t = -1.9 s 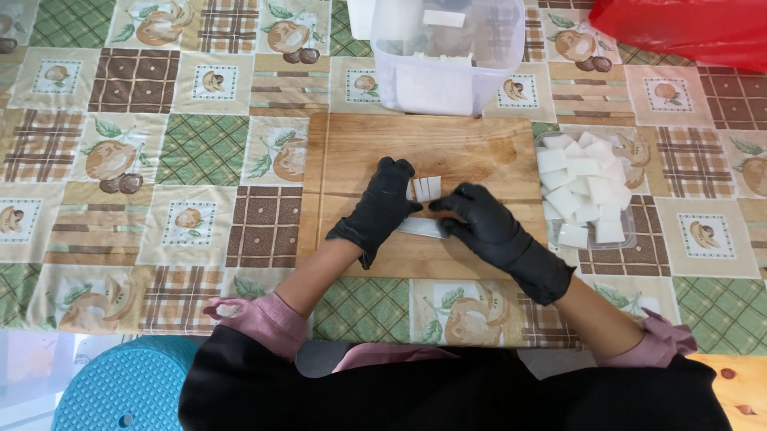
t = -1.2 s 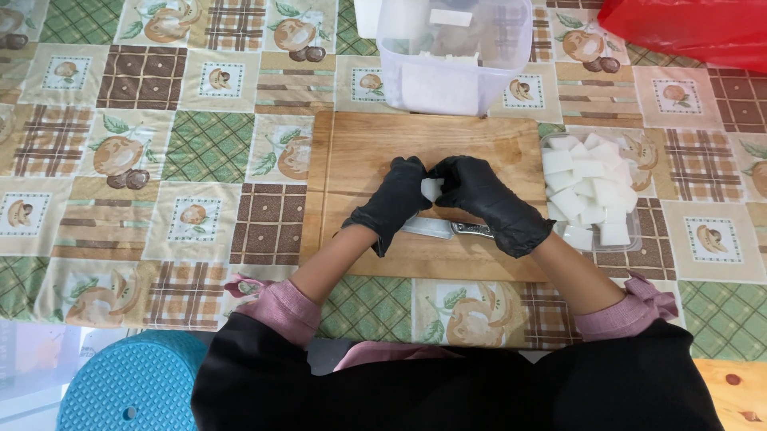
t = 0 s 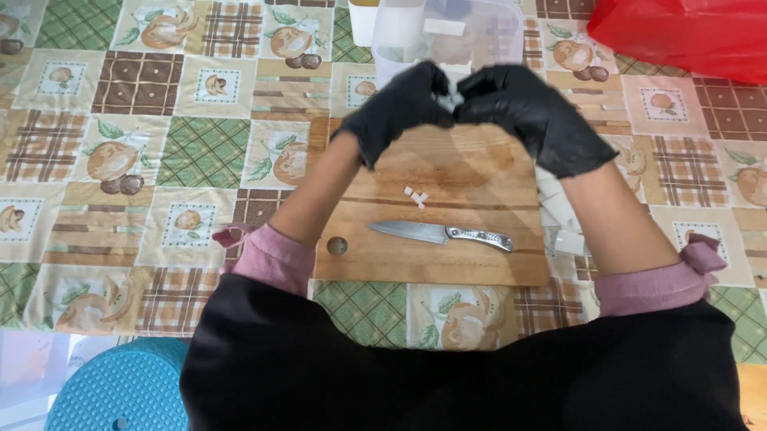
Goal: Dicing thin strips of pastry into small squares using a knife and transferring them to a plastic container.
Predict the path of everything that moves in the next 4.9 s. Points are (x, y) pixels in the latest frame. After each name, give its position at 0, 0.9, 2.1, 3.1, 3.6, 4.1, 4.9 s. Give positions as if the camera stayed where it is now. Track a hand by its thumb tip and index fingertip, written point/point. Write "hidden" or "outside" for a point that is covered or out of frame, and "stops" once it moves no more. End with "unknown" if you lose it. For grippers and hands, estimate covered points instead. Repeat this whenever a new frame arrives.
few small pastry bits: (413, 194) (413, 194) (418, 196) (428, 134) hidden hidden hidden
tiny white pastry piece: (422, 201) (422, 201) (422, 201) (422, 201) (422, 201) (426, 199) (440, 127)
left hand: (448, 127)/(445, 90) (440, 22)/(446, 10) (391, 160)/(389, 151) stops
right hand: (461, 116)/(456, 91) (480, 58)/(463, 53) (416, 209)/(410, 198) (422, 156)/(417, 141) (466, 35)/(449, 29) (431, 213)/(422, 202) (441, 144)/(433, 128)

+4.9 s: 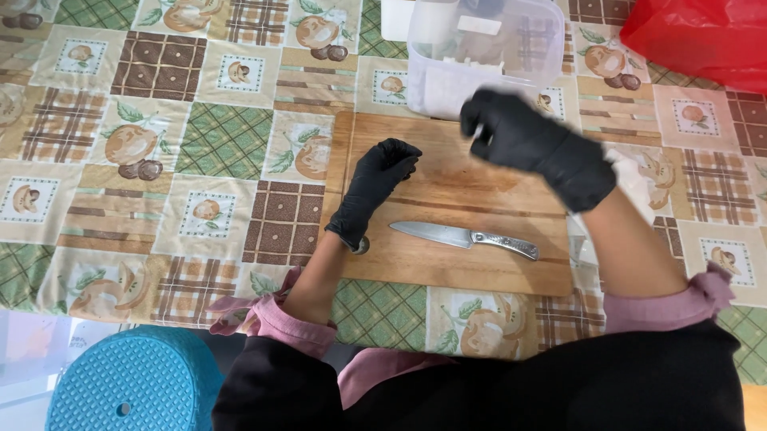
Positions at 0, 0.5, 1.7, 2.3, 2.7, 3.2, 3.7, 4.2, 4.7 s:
white pastry slice: hidden hidden hidden hidden hidden hidden (578, 167) (463, 168) (449, 189)
left hand: (417, 159)/(416, 153) (414, 158)/(418, 155) (576, 188)/(577, 160) (576, 187)/(575, 159) (574, 181)/(572, 156) (572, 182)/(567, 157) (581, 175)/(580, 155) (457, 170)/(464, 154) (443, 189)/(446, 175)
right hand: (474, 147)/(467, 131) (527, 35)/(510, 16) (632, 190)/(632, 174) (624, 187)/(624, 174) (623, 186)/(623, 174) (620, 187)/(622, 175) (623, 189)/(623, 175) (553, 206)/(543, 189) (482, 239)/(479, 226)

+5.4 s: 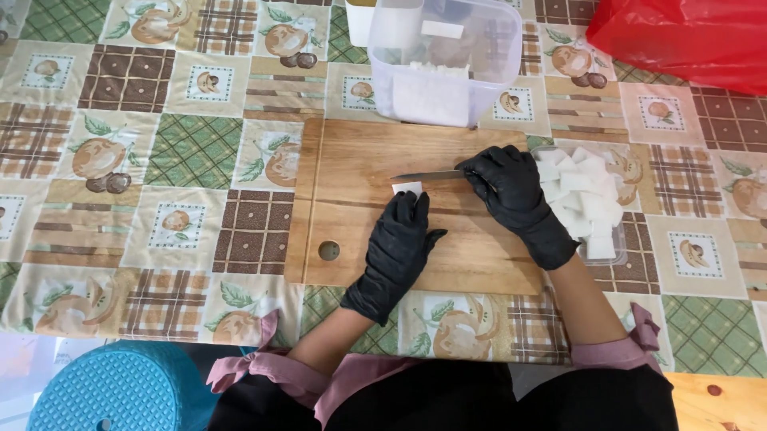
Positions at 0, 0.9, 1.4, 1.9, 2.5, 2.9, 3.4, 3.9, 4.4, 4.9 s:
steel kitchen knife: (453, 175) (451, 180) (440, 182) (445, 181) (438, 179) (441, 186) (432, 186) (447, 186) (444, 188) (433, 192)
right hand: (468, 174)/(462, 162) (466, 179)/(455, 167) (456, 179)/(446, 171) (461, 176)/(450, 170) (455, 176)/(445, 167) (459, 186)/(447, 174) (451, 185)/(440, 176) (466, 186)/(453, 176) (464, 187)/(454, 177) (449, 190)/(441, 182)

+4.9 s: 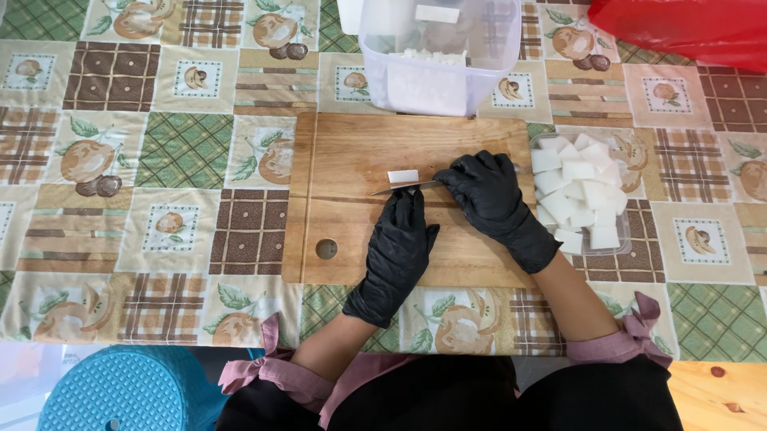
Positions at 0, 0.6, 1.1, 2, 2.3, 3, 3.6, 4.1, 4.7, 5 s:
steel kitchen knife: (431, 183) (444, 176) (448, 182) (438, 216) (427, 213) (420, 209) (415, 190) (423, 200) (414, 204) (411, 194)
left hand: (436, 224)/(421, 192) (426, 217)/(414, 183) (389, 183)/(384, 149) (396, 188)/(395, 167) stops
right hand: (447, 183)/(438, 174) (462, 178)/(452, 167) (467, 176)/(455, 171) (441, 239)/(445, 211) (428, 240)/(433, 209) (422, 244)/(423, 210) (417, 230)/(416, 196) (427, 239)/(427, 206) (419, 240)/(417, 208) (414, 231)/(414, 199)

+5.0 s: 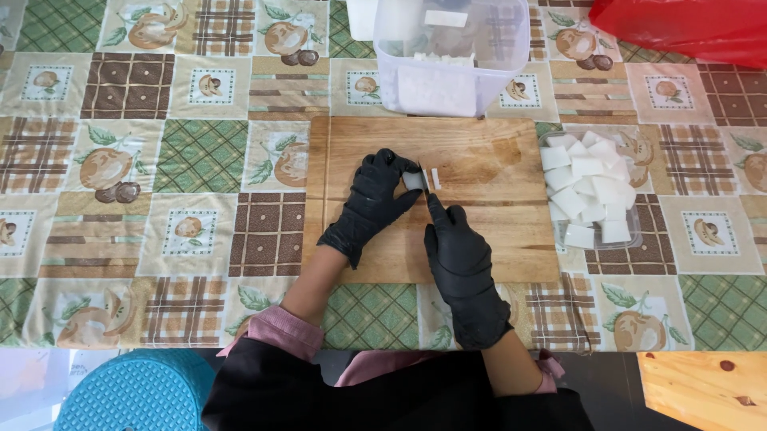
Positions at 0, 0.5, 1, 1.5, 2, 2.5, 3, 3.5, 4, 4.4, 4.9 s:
steel kitchen knife: (427, 192) (430, 209) (430, 202) (423, 203) (420, 194) (427, 201) (419, 200) (414, 190) (419, 197) (445, 221) (450, 232)
left hand: (416, 189)/(414, 166) (417, 190)/(414, 166) (413, 191)/(409, 165) (410, 191)/(409, 166) (410, 190)/(407, 167) (411, 190)/(409, 166) (410, 186)/(403, 162) (410, 187)/(402, 165) (408, 190)/(402, 169) (403, 185)/(401, 158) (402, 162)/(410, 155)
right hand: (430, 228)/(429, 196) (436, 247)/(433, 214) (435, 238)/(434, 206) (431, 240)/(429, 208) (426, 230)/(424, 197) (435, 238)/(431, 206) (427, 237)/(424, 207) (421, 227)/(417, 194) (428, 235)/(426, 206) (464, 238)/(454, 219) (468, 229)/(452, 218)

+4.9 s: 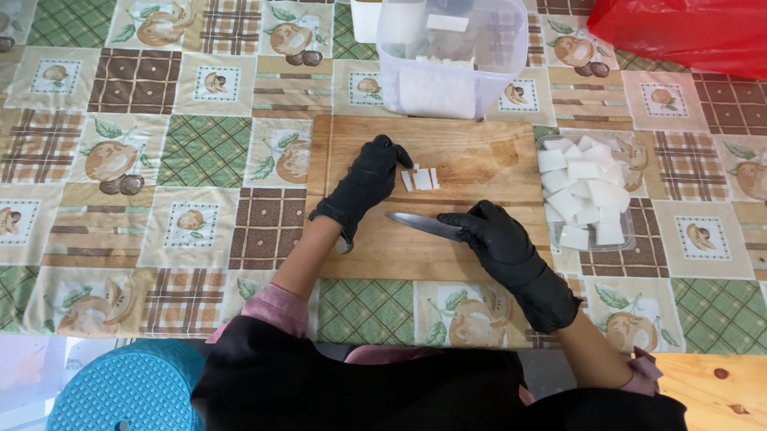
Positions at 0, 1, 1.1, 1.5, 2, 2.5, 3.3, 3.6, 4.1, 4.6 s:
white pastry slice: (421, 180) (424, 176) (422, 178) (419, 177) (430, 152) (477, 28) hidden hidden hidden hidden
left hand: (401, 161)/(409, 154) (419, 194)/(410, 161) (422, 192)/(410, 168) (427, 196)/(411, 169) (440, 172)/(428, 142) (461, 40)/(458, 3) (428, 20)/outside (406, 105)/(411, 91) (386, 135)/(390, 123) (387, 138)/(391, 129)
right hand: (464, 227)/(448, 216) (423, 191)/(421, 163) (422, 190)/(422, 166) (417, 190)/(423, 170) (430, 167)/(433, 143) (479, 31)/(476, 6) (451, 94)/(436, 95) (414, 191)/(396, 173) (415, 198)/(410, 189) (418, 196)/(414, 189)

